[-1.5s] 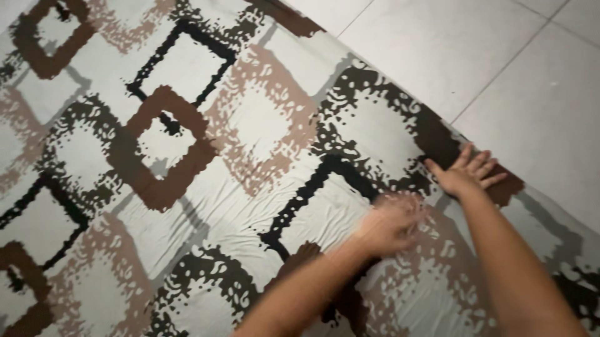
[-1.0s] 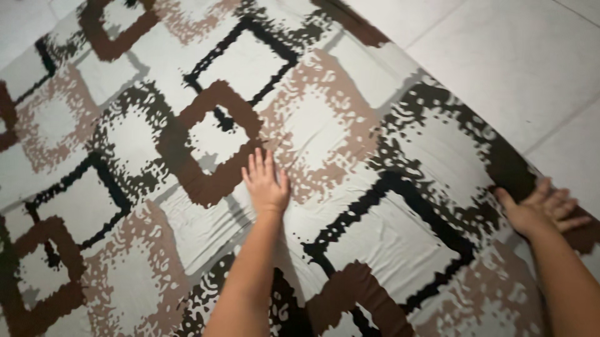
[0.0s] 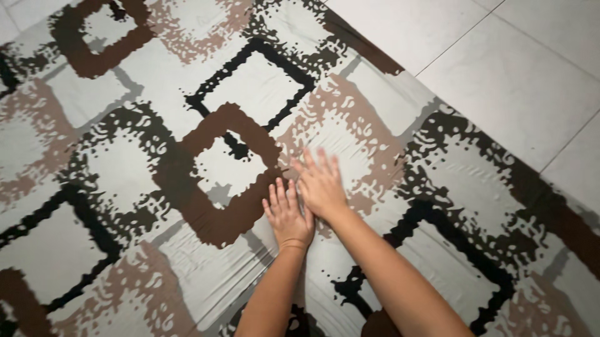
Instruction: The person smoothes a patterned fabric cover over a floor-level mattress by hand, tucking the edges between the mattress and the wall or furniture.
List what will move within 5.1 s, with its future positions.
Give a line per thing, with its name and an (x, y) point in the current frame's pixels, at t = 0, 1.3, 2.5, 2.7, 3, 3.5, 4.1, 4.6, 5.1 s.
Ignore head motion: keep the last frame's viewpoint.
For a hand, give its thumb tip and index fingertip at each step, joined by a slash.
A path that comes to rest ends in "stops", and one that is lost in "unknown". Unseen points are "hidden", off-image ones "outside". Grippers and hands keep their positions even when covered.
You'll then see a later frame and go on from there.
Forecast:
patterned fabric mattress cover: (253, 178) (248, 157) (189, 204) (165, 222) (149, 239) (101, 262) (98, 254) (79, 246) (59, 264)
left hand: (307, 203)/(289, 180) (307, 205)/(289, 182) (303, 202)/(283, 178) (268, 216)/(247, 184) (98, 249)/(64, 236) (20, 312)/outside (22, 311)/outside (17, 309)/outside (9, 311)/outside
right hand: (301, 182)/(299, 158) (367, 94)/(389, 73) (284, 161)/(279, 139) (285, 161)/(278, 140) (287, 163)/(280, 141) (270, 150)/(271, 130) (67, 260)/(61, 237) (89, 207)/(91, 180) (90, 222)/(106, 194)

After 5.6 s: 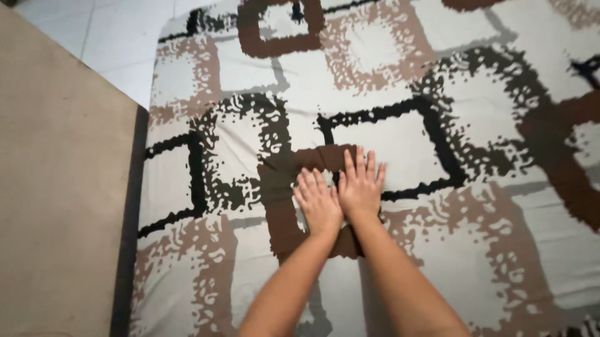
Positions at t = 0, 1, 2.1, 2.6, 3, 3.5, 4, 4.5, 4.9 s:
patterned fabric mattress cover: (375, 159) (314, 172) (290, 167) (278, 162) (289, 170) (284, 187) (304, 201) (287, 205) (274, 196)
left hand: (335, 188)/(315, 168) (177, 237)/(155, 227) (170, 242)/(147, 230) (173, 246)/(150, 232) (176, 241)/(154, 230) (176, 240)/(152, 229) (181, 241)/(156, 230) (181, 244)/(156, 234) (179, 248)/(152, 238)
right hand: (342, 174)/(349, 150) (340, 185)/(346, 162) (237, 198)/(235, 191) (224, 178)/(232, 165) (223, 198)/(226, 187) (231, 195)/(249, 171) (331, 188)/(331, 178) (236, 207)/(249, 183) (226, 213)/(223, 202)

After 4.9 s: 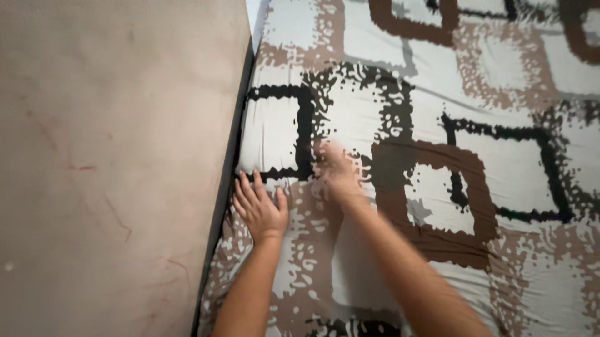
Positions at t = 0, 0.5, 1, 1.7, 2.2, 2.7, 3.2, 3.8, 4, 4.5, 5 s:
patterned fabric mattress cover: (412, 168) (403, 162) (403, 166) (396, 167) (393, 219) (409, 213) (400, 218) (422, 227) (432, 217) (444, 205) (474, 193)
left hand: (279, 188)/(253, 170) (280, 191)/(254, 170) (276, 187)/(248, 168) (277, 196)/(244, 177) (266, 200)/(241, 181) (346, 229)/(345, 203) (258, 216)/(232, 191) (321, 238)/(307, 214) (378, 206)/(378, 180) (357, 182)/(359, 158) (356, 183)/(358, 158)
right hand: (332, 167)/(332, 154) (297, 152)/(310, 129) (424, 134)/(451, 122) (242, 165)/(238, 147) (338, 242)/(360, 218) (341, 245)/(361, 221) (342, 245)/(362, 222) (333, 244)/(355, 219) (335, 241)/(356, 218) (346, 230)/(354, 210) (512, 180)/(534, 164)

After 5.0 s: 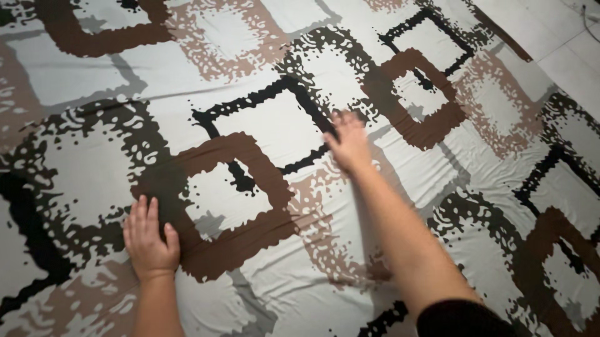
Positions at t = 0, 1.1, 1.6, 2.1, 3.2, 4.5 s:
patterned fabric mattress cover: (291, 168) (268, 160) (354, 169) (395, 175) (428, 138) (440, 125)
left hand: (168, 225)/(153, 199) (166, 222)/(153, 194) (157, 214)/(140, 190) (326, 202)/(301, 185) (370, 204)/(349, 188) (478, 163)/(467, 140)
right hand: (320, 139)/(330, 115) (249, 180)/(252, 148) (389, 177)/(411, 158) (392, 183)/(415, 163) (454, 164)/(478, 143) (487, 123)/(493, 113)

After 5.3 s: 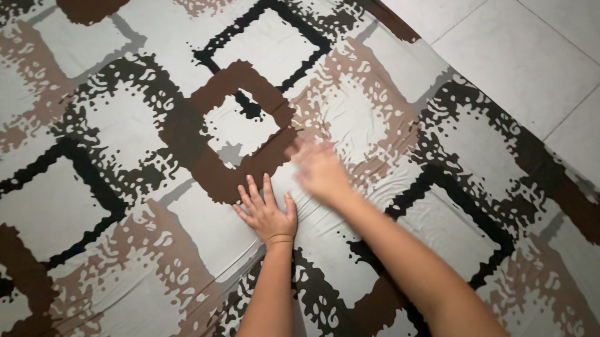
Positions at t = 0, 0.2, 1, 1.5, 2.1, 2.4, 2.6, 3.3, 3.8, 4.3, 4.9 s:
patterned fabric mattress cover: (262, 168) (277, 167) (332, 159) (355, 155) (404, 160) (433, 176) (441, 182) (497, 229) (531, 244) (550, 249) (544, 245)
left hand: (287, 195)/(264, 175) (285, 193)/(264, 174) (281, 182)/(262, 164) (416, 202)/(407, 181) (461, 207)/(447, 179) (456, 200)/(442, 175) (456, 200)/(442, 175) (445, 203)/(428, 181) (586, 282)/(574, 247) (584, 278)/(569, 244) (582, 276)/(569, 243)
right hand: (300, 173)/(296, 148) (389, 131)/(403, 113) (476, 143)/(505, 122) (484, 129)/(512, 109) (459, 185)/(465, 159) (569, 164)/(595, 150) (519, 195)/(534, 179) outside outside outside outside

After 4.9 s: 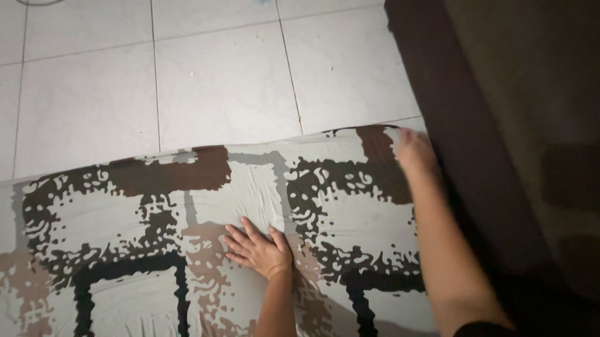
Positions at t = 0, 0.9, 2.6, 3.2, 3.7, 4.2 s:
patterned fabric mattress cover: (225, 243) (173, 259) outside outside outside outside
left hand: (271, 228)/(241, 219) (280, 226)/(249, 214) outside outside outside outside
right hand: (394, 132)/(406, 130) (229, 200)/(230, 167) (160, 264)/(166, 227) outside outside outside

